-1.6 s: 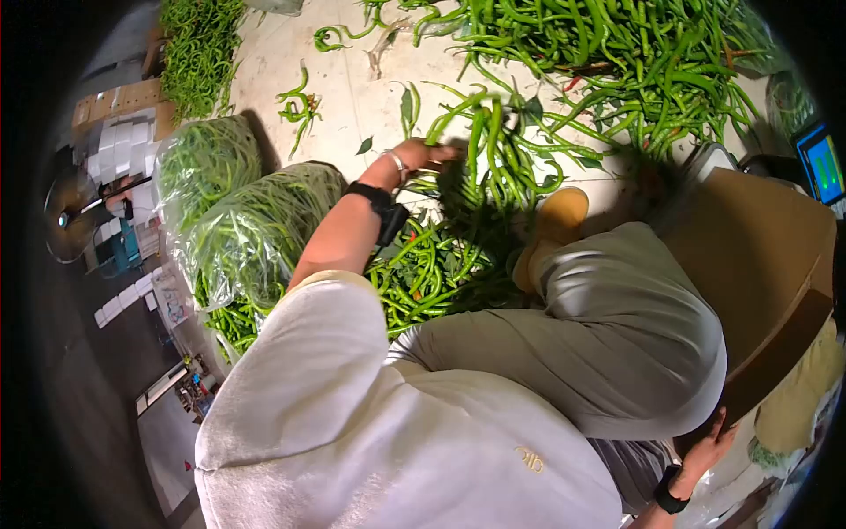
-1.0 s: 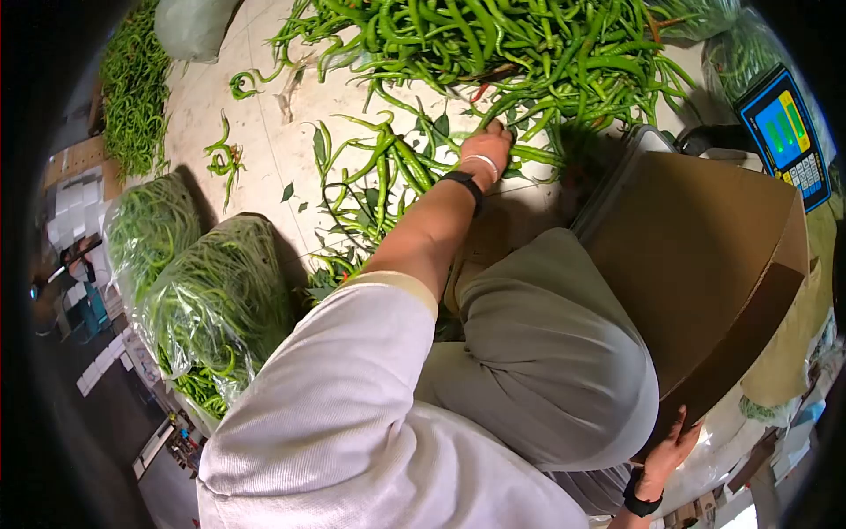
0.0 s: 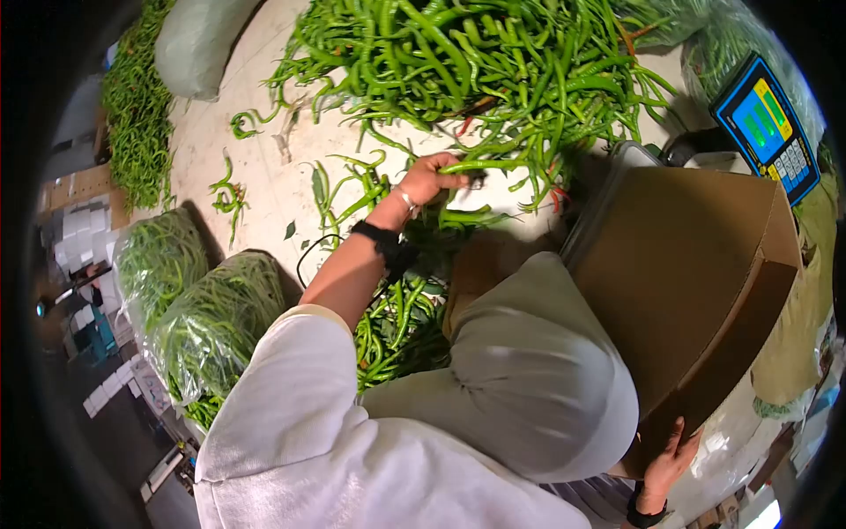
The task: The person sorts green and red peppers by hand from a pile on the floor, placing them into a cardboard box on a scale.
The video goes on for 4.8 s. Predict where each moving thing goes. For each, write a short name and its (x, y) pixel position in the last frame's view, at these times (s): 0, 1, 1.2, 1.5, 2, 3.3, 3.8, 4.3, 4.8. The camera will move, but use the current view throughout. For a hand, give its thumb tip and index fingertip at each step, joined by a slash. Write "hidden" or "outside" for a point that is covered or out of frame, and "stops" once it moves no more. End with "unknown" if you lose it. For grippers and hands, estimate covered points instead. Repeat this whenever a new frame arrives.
light green chili pepper: (481, 165) hidden hidden hidden outside outside (720, 507) hidden hidden
long dark green chili pepper: hidden outside outside outside outside outside (689, 507) hidden hidden
left hand: (466, 178)/(465, 171) outside outside unknown
right hand: (683, 420)/(697, 412) outside outside outside outside outside outside (687, 504)/(710, 485) (682, 425)/(699, 414)

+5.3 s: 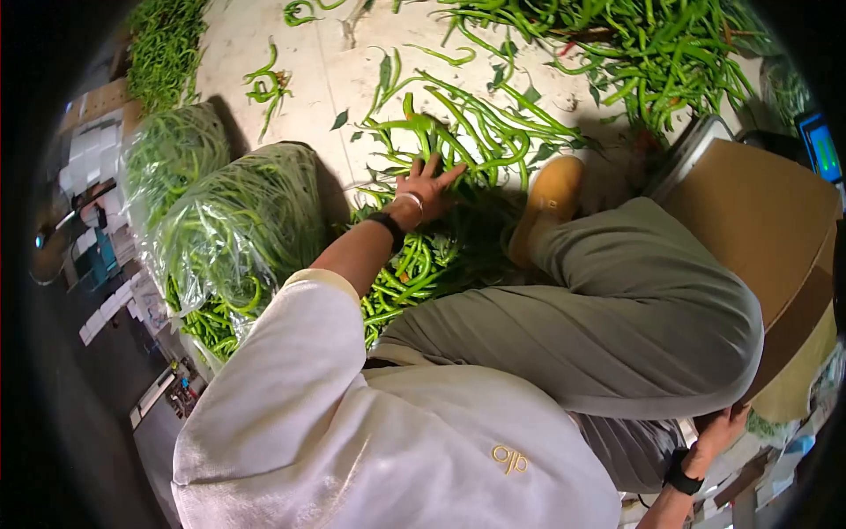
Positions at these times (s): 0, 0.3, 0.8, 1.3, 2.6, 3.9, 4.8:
long wavy green chili pepper: (484, 106) (484, 106) (511, 121) (402, 75) (782, 426) hidden hidden
curled green chili pepper: hidden hidden hidden hidden hidden (494, 138) (474, 109)
loose bunch of green peppers: (456, 139) (452, 143) (474, 144) (467, 167) (467, 167) (449, 165) (433, 165)
left hand: (454, 200)/(462, 167) (470, 163)/(477, 148) (475, 115)/(488, 104) (390, 57)/(407, 39) unknown
right hand: (731, 398)/(744, 387) (731, 395)/(747, 390) (733, 393)/(743, 384) (738, 387)/(748, 378) (722, 416)/(728, 410) (756, 386)/(755, 382) (758, 383)/(765, 379)

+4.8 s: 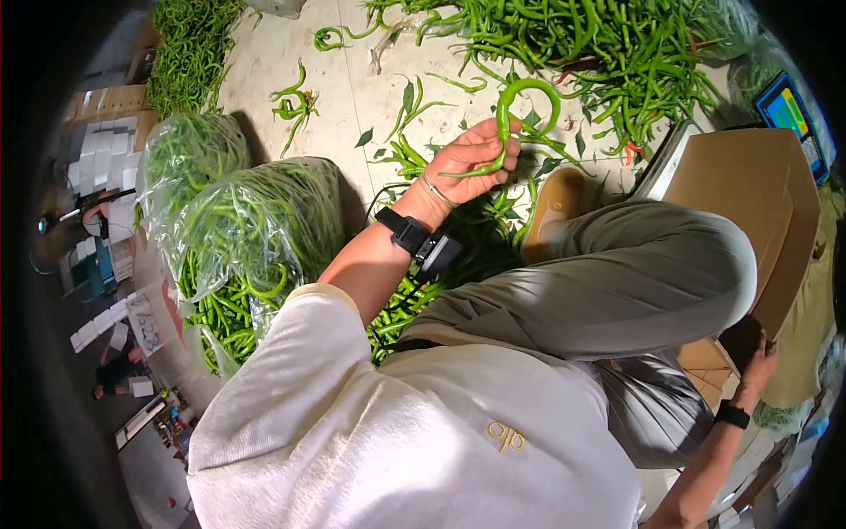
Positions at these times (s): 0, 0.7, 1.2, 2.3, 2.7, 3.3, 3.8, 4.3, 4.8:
hooked green chili pepper: hidden (479, 217) (538, 199) (648, 361) (653, 381) (820, 357) hidden hidden hidden
loose bunch of green peppers: (456, 172) (456, 172) (456, 172) (456, 172) (456, 172) (456, 172) (462, 194) (450, 200) (459, 200)
left hand: (498, 147)/(518, 126) (469, 228)/(464, 227) (506, 215)/(512, 199) (555, 367)/(598, 331) (568, 340)/(590, 309) (434, 163)/(444, 166) (472, 250)/(477, 240) (445, 222)/(459, 208) (519, 173)/(533, 159)
right hand: (765, 335)/(771, 333) (765, 333)/(766, 335) (705, 300)/(751, 254) (728, 348)/(724, 337) (748, 370)/(704, 374) (818, 401)/(813, 382) (774, 335)/(788, 331) (758, 323)/(766, 316) (758, 322)/(761, 317)

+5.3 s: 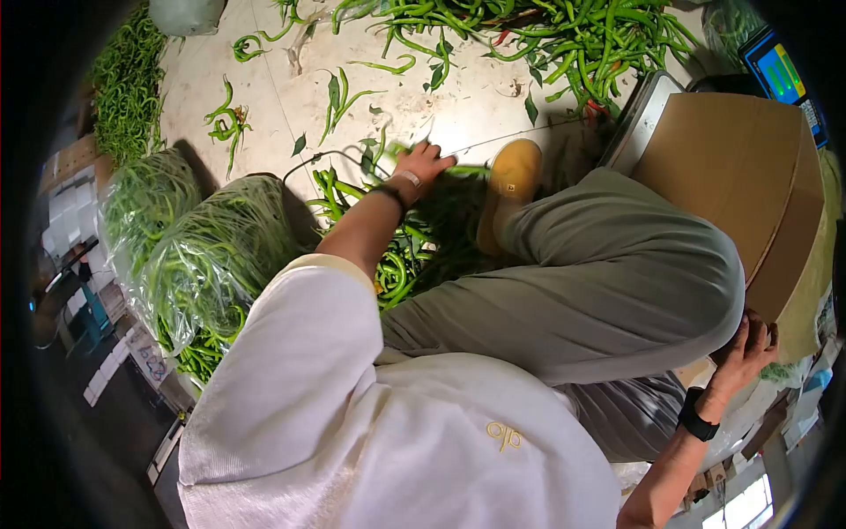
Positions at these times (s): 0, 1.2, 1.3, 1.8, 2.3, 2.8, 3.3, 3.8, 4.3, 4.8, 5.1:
loose bunch of green peppers: (403, 205) (406, 230) stops
left hand: (431, 172)/(453, 161) (473, 43)/outside outside unknown
right hand: (747, 322)/(756, 314) (751, 343)/(764, 340) (753, 341)/(765, 337) (761, 332)/(767, 327) (761, 334)/(767, 329) (761, 336)/(769, 328) (763, 332)/(768, 329) (760, 341)/(769, 339) (751, 349)/(761, 347) (754, 342)/(765, 342) (759, 337)/(771, 335)

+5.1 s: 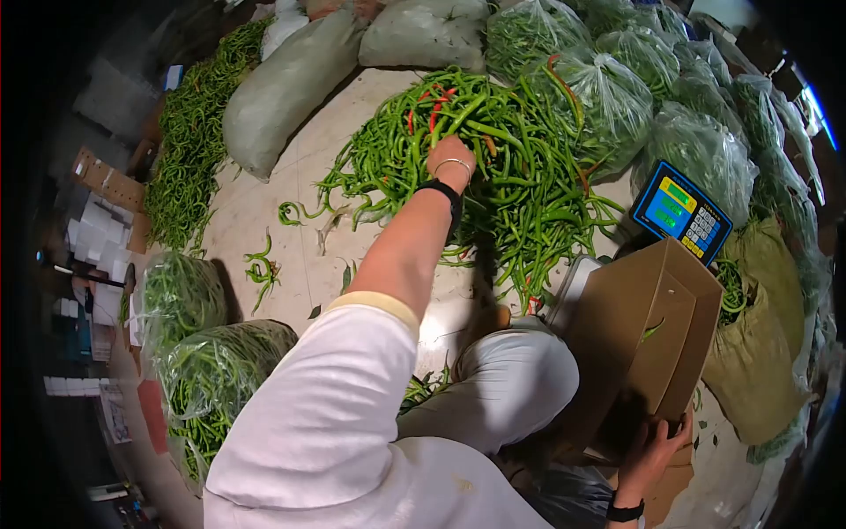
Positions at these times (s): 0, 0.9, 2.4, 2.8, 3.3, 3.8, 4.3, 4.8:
handful of orange and green peppers: (486, 143) (458, 148) (454, 203) (524, 186) (489, 239) (365, 270) hidden hidden
left hand: (470, 154)/(454, 154) (472, 154)/(454, 148) (463, 206)/(459, 201) (541, 202)/(530, 208) (513, 258)/(511, 250) (384, 303)/(387, 285) (335, 437)/(334, 423) (467, 258)/(468, 251)
right hand: (650, 428)/(660, 421) (650, 424)/(675, 409) (653, 418)/(658, 414) (655, 413)/(660, 411) (654, 426)/(661, 416) (649, 429)/(659, 423) (649, 431)/(657, 426) (652, 422)/(657, 418)

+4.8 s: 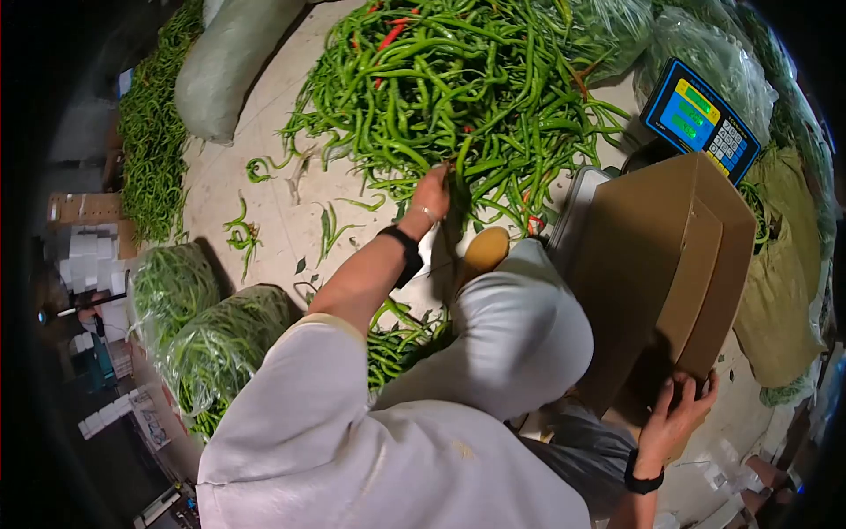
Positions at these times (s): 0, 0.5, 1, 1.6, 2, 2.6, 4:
brownish-orange chili pepper: hidden (441, 157) (440, 177) (489, 159) (482, 166) (503, 137) (563, 194)
curved red chili pepper: hidden hidden hidden hidden (460, 211) (423, 144) hidden
left hand: (447, 181)/(448, 172) (453, 156)/(445, 159) (426, 208)/(433, 198) (456, 171)/(453, 172) (449, 193)/(449, 190) (468, 134)/(470, 134) (541, 192)/(540, 173)

